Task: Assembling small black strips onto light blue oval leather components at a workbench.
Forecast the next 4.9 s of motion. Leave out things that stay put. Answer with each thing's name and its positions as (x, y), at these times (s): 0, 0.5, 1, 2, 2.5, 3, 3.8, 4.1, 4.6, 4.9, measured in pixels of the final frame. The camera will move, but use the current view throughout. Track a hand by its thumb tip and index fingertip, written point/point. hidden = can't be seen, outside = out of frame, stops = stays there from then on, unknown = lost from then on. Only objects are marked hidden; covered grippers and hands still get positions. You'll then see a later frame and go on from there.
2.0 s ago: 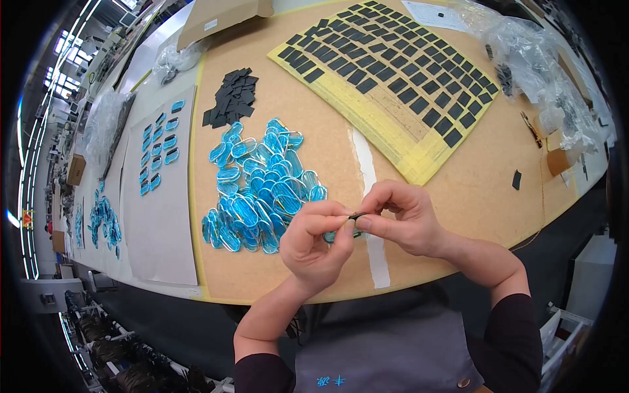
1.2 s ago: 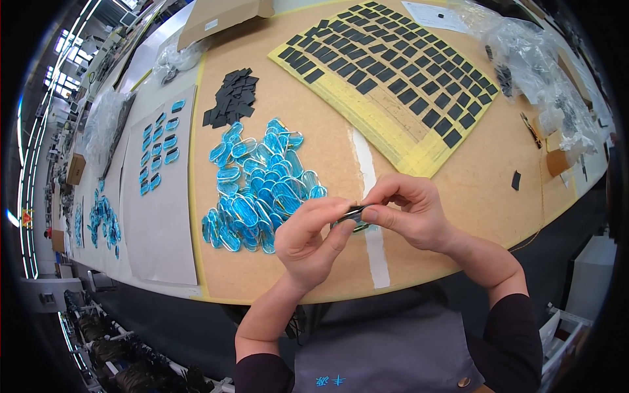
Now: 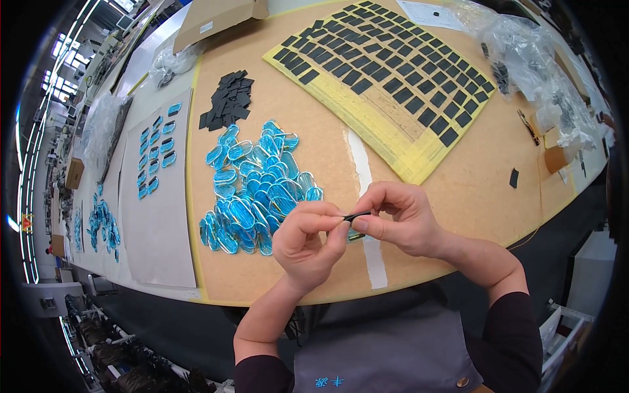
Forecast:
blue oval piece with metal rim: (354, 233) (356, 235) (361, 227) (359, 224) (359, 224) (356, 224) (358, 228) (359, 229) (360, 229) (358, 217)
left hand: (346, 225)/(336, 221) (347, 226)/(337, 222) (351, 227)/(340, 213) (346, 219)/(346, 205) (345, 220)/(343, 210) (343, 219)/(342, 212) (347, 222)/(347, 214) (349, 224)/(346, 216) (349, 223)/(346, 217) (349, 213)/(346, 202)
right hand: (359, 225)/(356, 217) (360, 225)/(357, 218) (367, 218)/(368, 213) (367, 211)/(369, 204) (367, 211)/(368, 207) (366, 214)/(366, 208) (364, 223)/(364, 213) (365, 222)/(364, 212) (365, 222)/(366, 213) (365, 212)/(368, 207)

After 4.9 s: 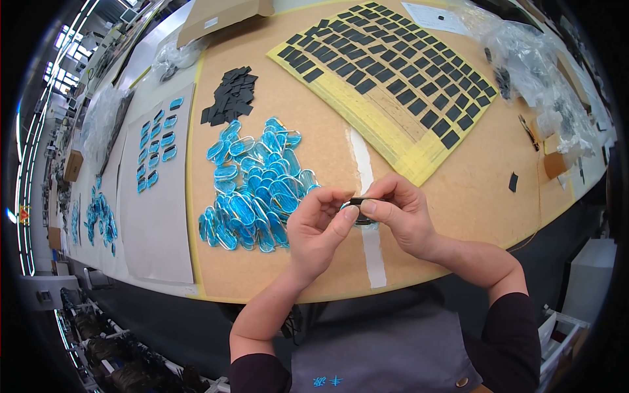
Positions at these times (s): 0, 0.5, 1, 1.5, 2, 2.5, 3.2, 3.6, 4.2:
blue oval piece with metal rim: (360, 215) (356, 223) (349, 220) (346, 231) (350, 233) (341, 227) (345, 233) (341, 224) (348, 233)
small black strip: (359, 201) (355, 207) (361, 211) (363, 234) (366, 235) (356, 226) (361, 232) (357, 220) (364, 231)
left hand: (350, 210)/(348, 200) (347, 210)/(346, 206) (345, 206)/(351, 210) (350, 213)/(355, 221) (350, 210)/(360, 220) (341, 204)/(349, 215) (349, 211)/(356, 221) (338, 201)/(348, 211) (350, 210)/(357, 223)
right hand: (366, 210)/(369, 205) (363, 209)/(364, 206) (367, 202)/(365, 207) (363, 221)/(369, 234) (369, 219)/(374, 231) (358, 232)/(373, 237) (363, 233)/(375, 243) (359, 237)/(368, 250) (359, 233)/(374, 243)

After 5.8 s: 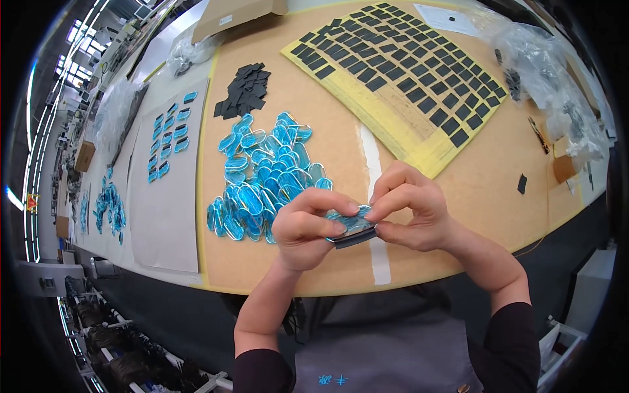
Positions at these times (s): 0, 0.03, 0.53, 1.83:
blue oval piece with metal rim: (350, 223) (350, 224) (348, 213) (161, 173)
small black strip: (355, 240) (355, 241) (354, 199) (157, 166)
left hand: (349, 231)/(339, 228) (349, 230)/(340, 229) (354, 216)/(346, 205) (172, 161)/(172, 163)
right hand: (376, 225)/(372, 218) (376, 225)/(372, 218) (374, 212)/(375, 209) (367, 184)/(364, 192)

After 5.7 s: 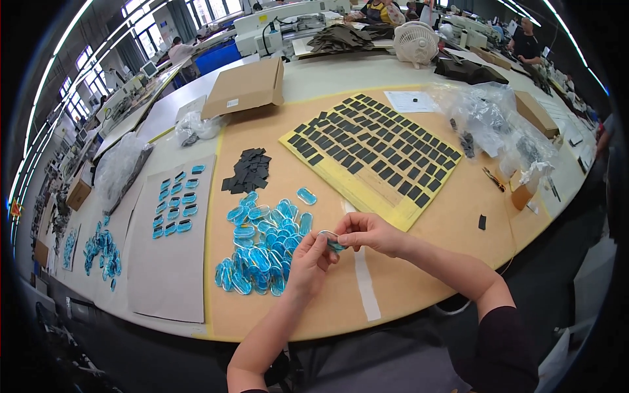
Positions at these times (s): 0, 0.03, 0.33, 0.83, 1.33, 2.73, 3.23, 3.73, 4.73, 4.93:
small black strip: (355, 167) (355, 167) (355, 167) (347, 171) (336, 219) (338, 236) (332, 241) stops
left hand: (320, 235)/(328, 238) (319, 235)/(327, 238) (325, 236)/(330, 239) (332, 241)/(335, 242) (325, 244)/(327, 236) (336, 247)/(338, 232) stops
right hand: (342, 238)/(337, 236) (340, 238)/(336, 236) (352, 177)/(350, 170) (353, 178)/(352, 173) (348, 208)/(348, 201) (349, 231)/(346, 232) (347, 239)/(346, 241) (348, 242)/(348, 243) (345, 243)/(343, 247) (345, 243)/(344, 246)

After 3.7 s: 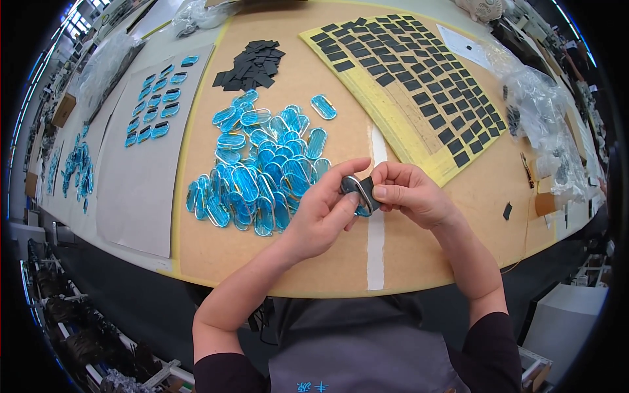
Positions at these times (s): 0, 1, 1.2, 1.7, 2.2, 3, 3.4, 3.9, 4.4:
blue oval piece with metal rim: (357, 196) (359, 197) (360, 196) (362, 199) (363, 201) (368, 209) (378, 220) (368, 200) (361, 200)
small black strip: (366, 193) (362, 191) (363, 189) (366, 193) (370, 194) (372, 200) (378, 214) (367, 190) (365, 186)
left hand: (355, 198)/(365, 164) (359, 198)/(364, 167) (360, 198)/(367, 168) (362, 199)/(370, 169) (360, 200)/(372, 170) (363, 210)/(368, 175) (369, 231)/(371, 216) (356, 208)/(349, 199) (353, 204)/(344, 195)
right hand: (379, 190)/(377, 190) (373, 190)/(368, 193) (375, 190)/(370, 192) (379, 189)/(370, 195) (382, 189)/(370, 194) (380, 209)/(373, 201) (383, 220)/(376, 211) (386, 201)/(383, 184) (378, 202)/(376, 191)

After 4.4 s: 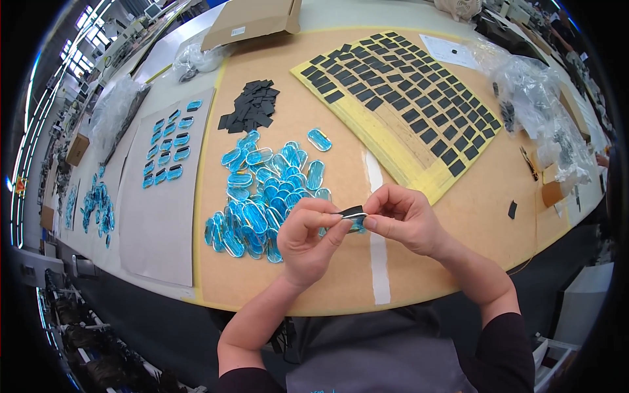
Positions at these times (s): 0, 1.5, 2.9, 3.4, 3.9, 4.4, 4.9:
blue oval piece with metal rim: (354, 223) (357, 224) (352, 226) (356, 231) stops

